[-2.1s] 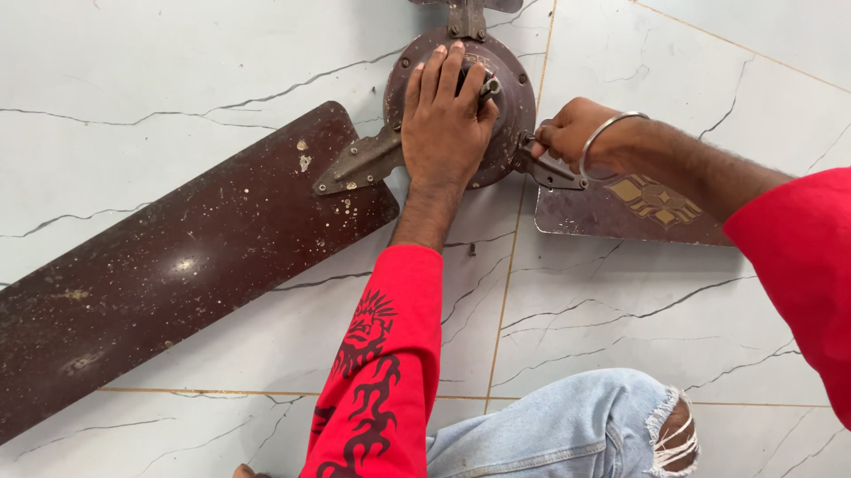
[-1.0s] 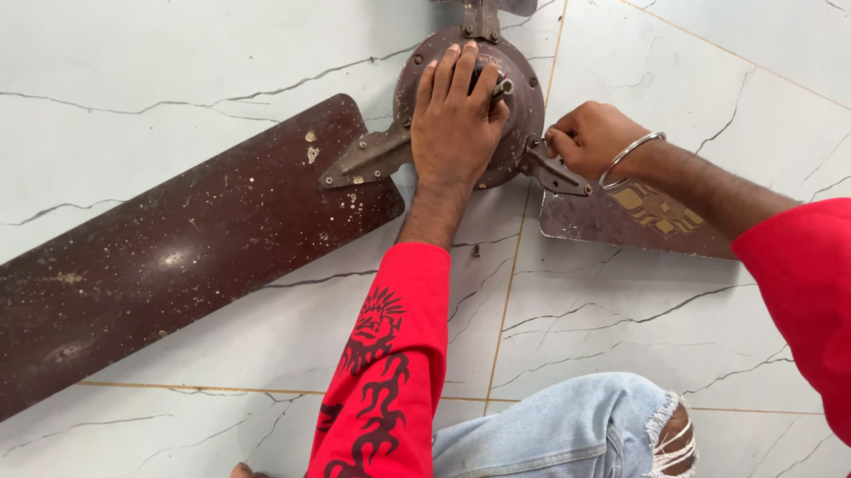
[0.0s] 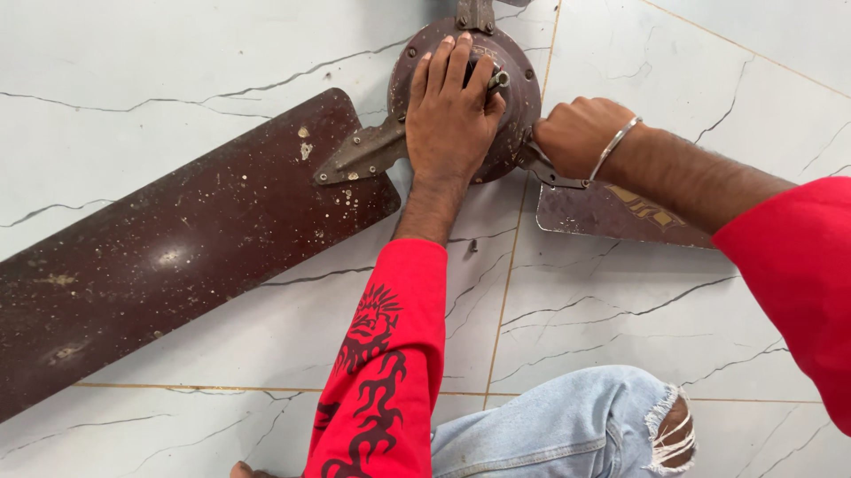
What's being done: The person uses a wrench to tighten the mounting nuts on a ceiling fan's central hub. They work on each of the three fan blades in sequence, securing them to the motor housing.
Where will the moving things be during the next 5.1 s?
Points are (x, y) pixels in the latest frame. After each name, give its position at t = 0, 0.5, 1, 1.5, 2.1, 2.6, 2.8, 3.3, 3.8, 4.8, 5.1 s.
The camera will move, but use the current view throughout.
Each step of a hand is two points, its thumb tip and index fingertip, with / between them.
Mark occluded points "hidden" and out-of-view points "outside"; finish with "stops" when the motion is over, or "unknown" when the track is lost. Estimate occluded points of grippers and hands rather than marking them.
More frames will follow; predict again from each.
right hand: (562, 145)/(570, 149) (565, 138)/(545, 134) (551, 139)/(561, 136) (554, 140)/(564, 139) (552, 139)/(560, 137) (562, 135)/(562, 135) (556, 141)/(564, 139) (566, 138)/(561, 134) (549, 138)/(556, 152) (554, 141)/(575, 134) (546, 136)/(556, 166)

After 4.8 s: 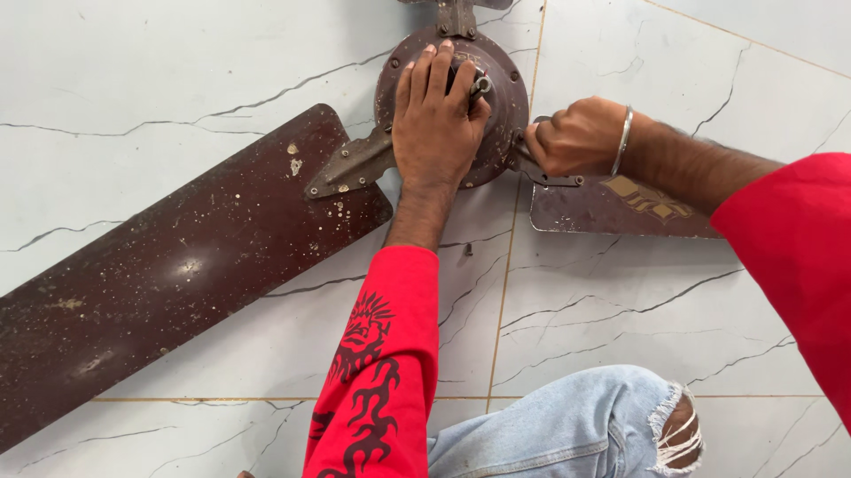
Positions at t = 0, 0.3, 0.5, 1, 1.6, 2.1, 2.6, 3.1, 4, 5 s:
right hand: (544, 137)/(564, 129) (535, 132)/(547, 162) (535, 137)/(537, 161) (545, 141)/(567, 134) (540, 135)/(544, 138) (533, 142)/(552, 147) (544, 151)/(550, 151) (552, 132)/(562, 124) (540, 146)/(552, 148) (545, 132)/(548, 134)

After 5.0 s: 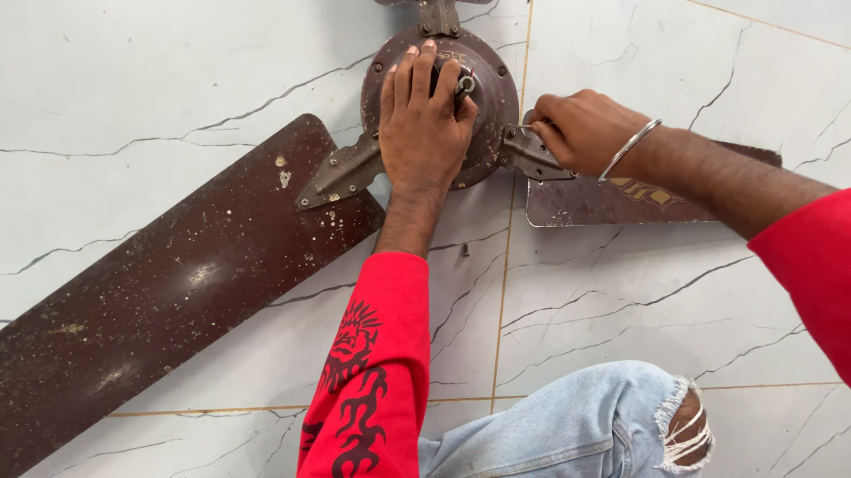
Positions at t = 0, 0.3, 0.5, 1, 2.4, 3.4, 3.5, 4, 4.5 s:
right hand: (536, 126)/(540, 127) (530, 131)/(538, 129) (530, 132)/(531, 136) (521, 134)/(530, 151) (525, 135)/(525, 149) (522, 124)/(528, 145) (519, 125)/(520, 150) (528, 136)/(545, 136) (525, 124)/(537, 115)

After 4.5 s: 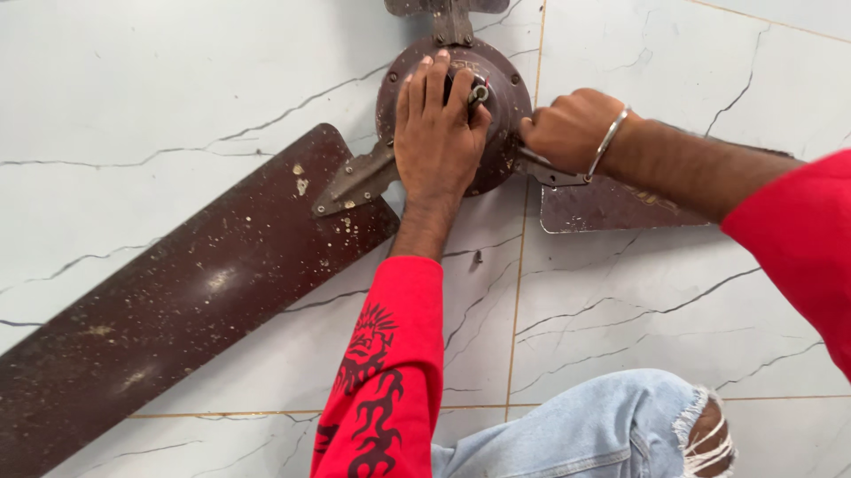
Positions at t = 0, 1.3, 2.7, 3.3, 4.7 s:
right hand: (536, 129)/(548, 120) (535, 137)/(545, 158) (547, 140)/(565, 148) (531, 141)/(533, 154) (544, 130)/(558, 140)

